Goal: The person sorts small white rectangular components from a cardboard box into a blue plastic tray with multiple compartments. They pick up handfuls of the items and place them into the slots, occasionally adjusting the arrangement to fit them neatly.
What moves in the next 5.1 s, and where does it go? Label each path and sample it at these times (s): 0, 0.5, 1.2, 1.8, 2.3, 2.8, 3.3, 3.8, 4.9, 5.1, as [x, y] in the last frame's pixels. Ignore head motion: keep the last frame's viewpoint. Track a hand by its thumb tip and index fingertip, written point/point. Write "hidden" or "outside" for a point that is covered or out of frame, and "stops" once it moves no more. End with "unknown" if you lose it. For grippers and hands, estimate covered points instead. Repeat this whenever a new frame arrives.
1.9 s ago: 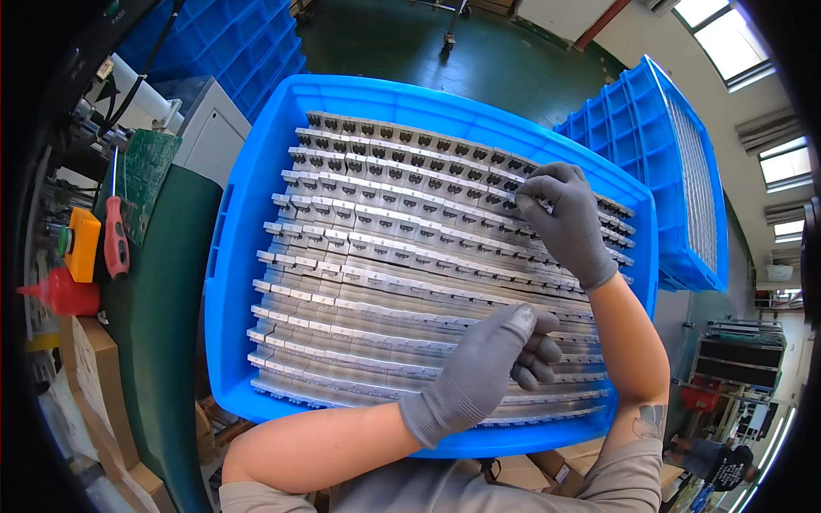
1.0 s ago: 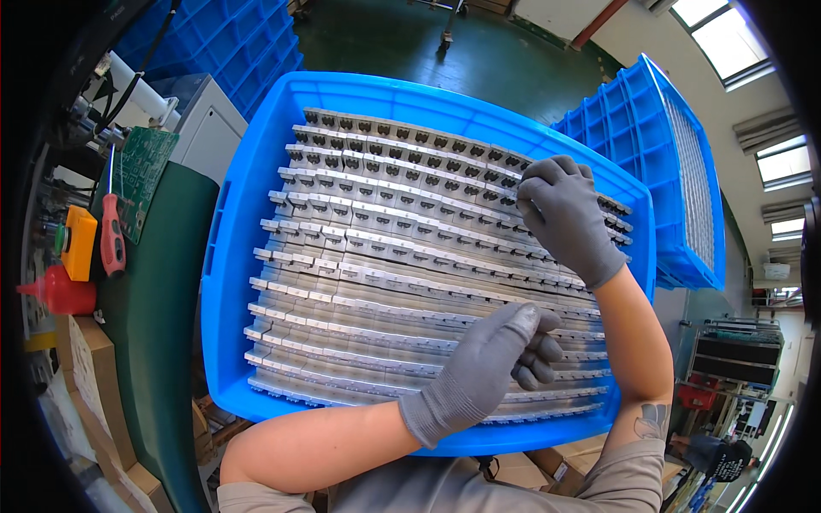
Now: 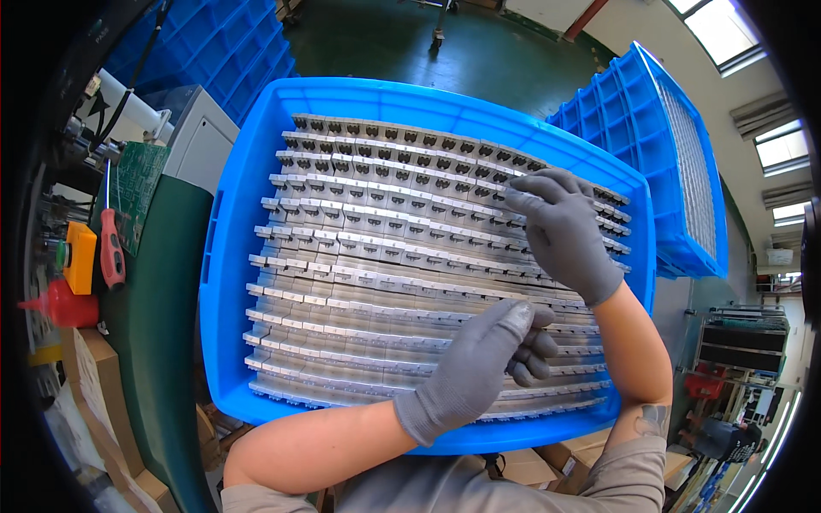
left hand: [520, 301]/[547, 322] [513, 303]/[539, 324] [506, 304]/[528, 322] [509, 298]/[526, 321] [511, 301]/[527, 320] [512, 300]/[530, 320] [516, 298]/[531, 320] [369, 289]/[410, 347] [147, 478]/[129, 459] [158, 469]/[124, 448]
right hand: [540, 216]/[515, 201] [551, 227]/[527, 204] [580, 221]/[573, 203] [582, 215]/[571, 201] [582, 233]/[571, 217] [572, 232]/[562, 214] [573, 233]/[559, 214] [593, 193]/[591, 182] [574, 184]/[571, 183] [578, 187]/[575, 185]

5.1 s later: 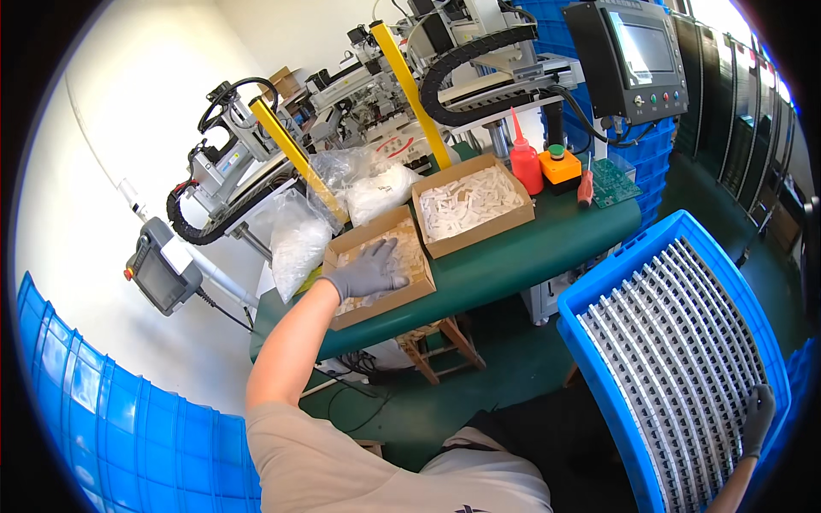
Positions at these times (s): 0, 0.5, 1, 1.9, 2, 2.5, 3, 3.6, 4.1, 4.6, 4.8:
handful of small white components: hidden hidden hidden hidden [344, 245] [358, 229] [670, 374] [677, 402] [684, 393] [685, 400] [676, 407]
small white rectangular component: hidden hidden hidden hidden hidden hidden hidden [690, 412] [676, 423] [708, 440] [717, 443]
left hand: [397, 277]/[390, 241] [401, 252]/[395, 237] [406, 251]/[394, 250] [328, 228]/[334, 230] [324, 229]/[332, 231] [337, 204]/[350, 212] [668, 297]/[673, 327] [687, 330]/[687, 356] [690, 349]/[697, 368] [690, 360]/[696, 376] [693, 361]/[690, 384]
right hand: [759, 392]/[758, 392] [756, 395]/[755, 394] [755, 396]/[754, 395] [753, 394]/[752, 395] [752, 394]/[752, 395] [751, 393]/[752, 392] [667, 402]/[676, 399] [682, 423]/[695, 420] [673, 430]/[686, 424] [703, 444]/[712, 447] [717, 447]/[721, 445]

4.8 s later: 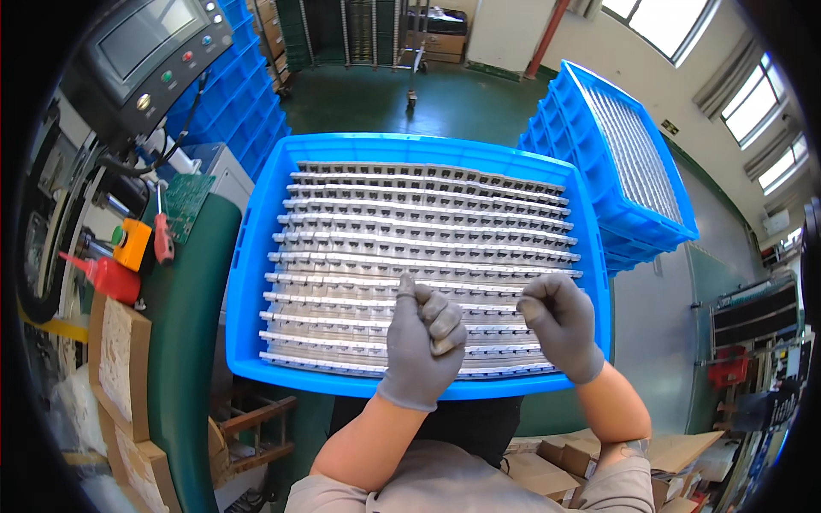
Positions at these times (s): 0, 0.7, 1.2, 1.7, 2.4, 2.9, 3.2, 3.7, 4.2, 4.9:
handful of small white components: [430, 331] hidden hidden hidden [445, 298] [458, 301] [459, 297] hidden hidden hidden
left hand: [401, 275]/[418, 302] [440, 229]/[452, 261] [438, 249]/[449, 286] [433, 256]/[449, 289] [424, 249]/[458, 287] [443, 251]/[475, 286] [450, 249]/[476, 280] [453, 255]/[475, 284] [451, 258]/[471, 289] [452, 260]/[474, 292]
right hand: [525, 301]/[527, 297] [554, 181]/[555, 182] [549, 190]/[550, 187] [557, 192]/[552, 188] [507, 222]/[500, 206] [470, 283]/[470, 273] [470, 272]/[471, 260] [539, 173]/[539, 171] [540, 186]/[539, 184] [542, 187]/[539, 182]

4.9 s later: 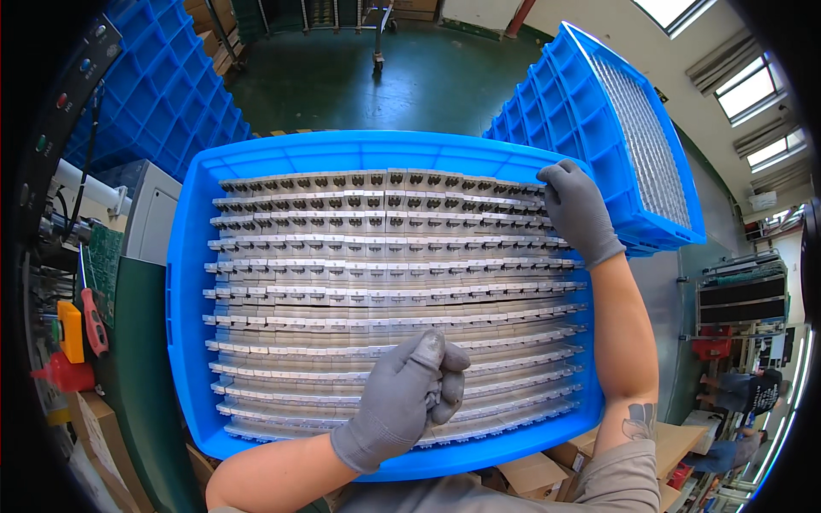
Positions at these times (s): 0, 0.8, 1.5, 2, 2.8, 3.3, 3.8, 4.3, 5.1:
small white rectangular component: hidden hidden hidden [453, 332] [530, 182] hidden hidden hidden hidden
left hand: [429, 331]/[459, 362] [426, 330]/[461, 361] [403, 316]/[461, 357] [418, 317]/[460, 352] [437, 331]/[460, 351] [438, 336]/[464, 356] [408, 317]/[461, 353] [408, 318]/[468, 367] [436, 325]/[459, 356]
right hand: [544, 188]/[540, 181] [546, 200]/[539, 194] [450, 370]/[431, 354] [461, 328]/[459, 323] [538, 177]/[539, 172] [528, 186]/[528, 184] [510, 227]/[507, 215] [447, 369]/[438, 357] [461, 351]/[457, 337]

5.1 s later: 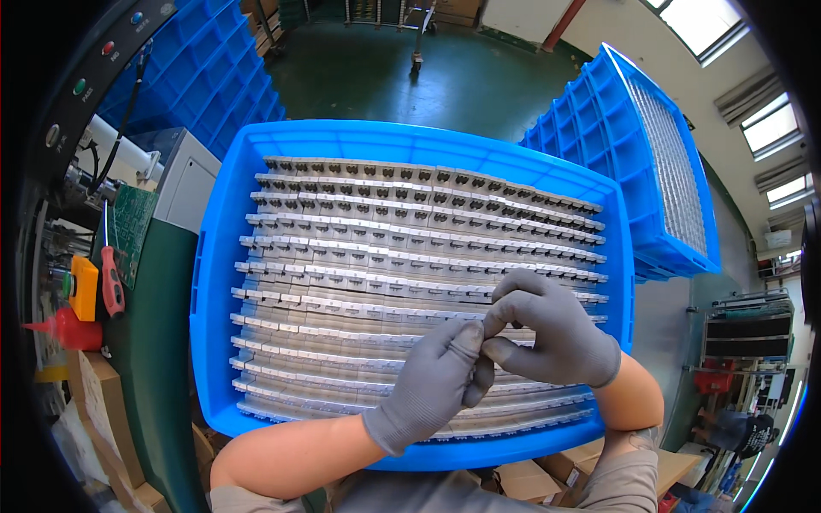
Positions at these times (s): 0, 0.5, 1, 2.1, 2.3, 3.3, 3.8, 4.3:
left hand: [476, 318]/[491, 351] [479, 328]/[490, 352] [494, 351]/[505, 377] [483, 333]/[500, 378] [479, 330]/[500, 377] [464, 306]/[505, 347] [462, 310]/[491, 349] [469, 321]/[493, 356]
right hand: [495, 345]/[494, 331] [529, 297]/[532, 287] [548, 199]/[549, 196] [562, 211]/[550, 201] [555, 213]/[547, 204] [493, 365]/[496, 353] [518, 290]/[520, 279] [540, 211]/[540, 207]

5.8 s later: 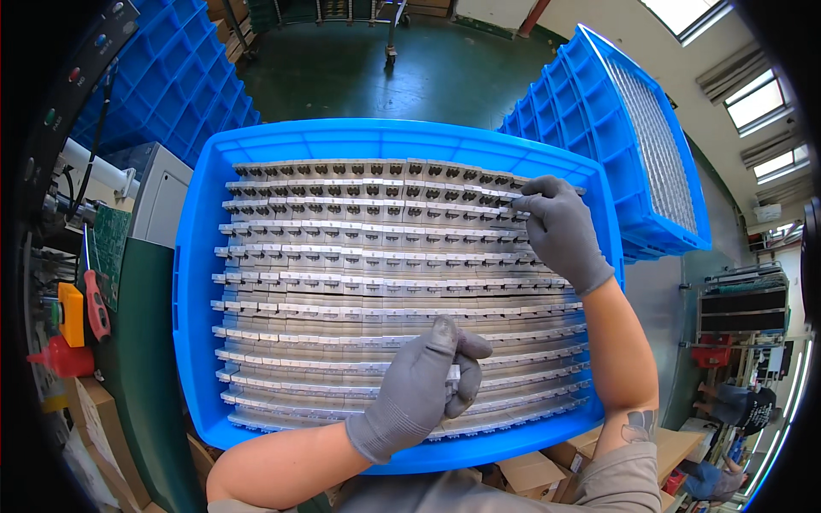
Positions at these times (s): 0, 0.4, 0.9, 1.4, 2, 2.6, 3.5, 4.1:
small white rectangular component: hidden hidden hidden hidden hidden hidden [470, 319] [479, 344]
left hand: [440, 313]/[480, 354] [444, 315]/[484, 354] [447, 314]/[484, 357] [441, 313]/[481, 350] [445, 315]/[484, 352] [430, 302]/[485, 339] [456, 314]/[481, 353] [468, 331]/[480, 352]
right hand: [529, 217]/[517, 205] [532, 227]/[514, 204] [530, 225]/[512, 203] [546, 214]/[528, 197] [528, 222]/[511, 202] [519, 265]/[507, 238] [479, 342]/[480, 332] [490, 344]/[485, 331]

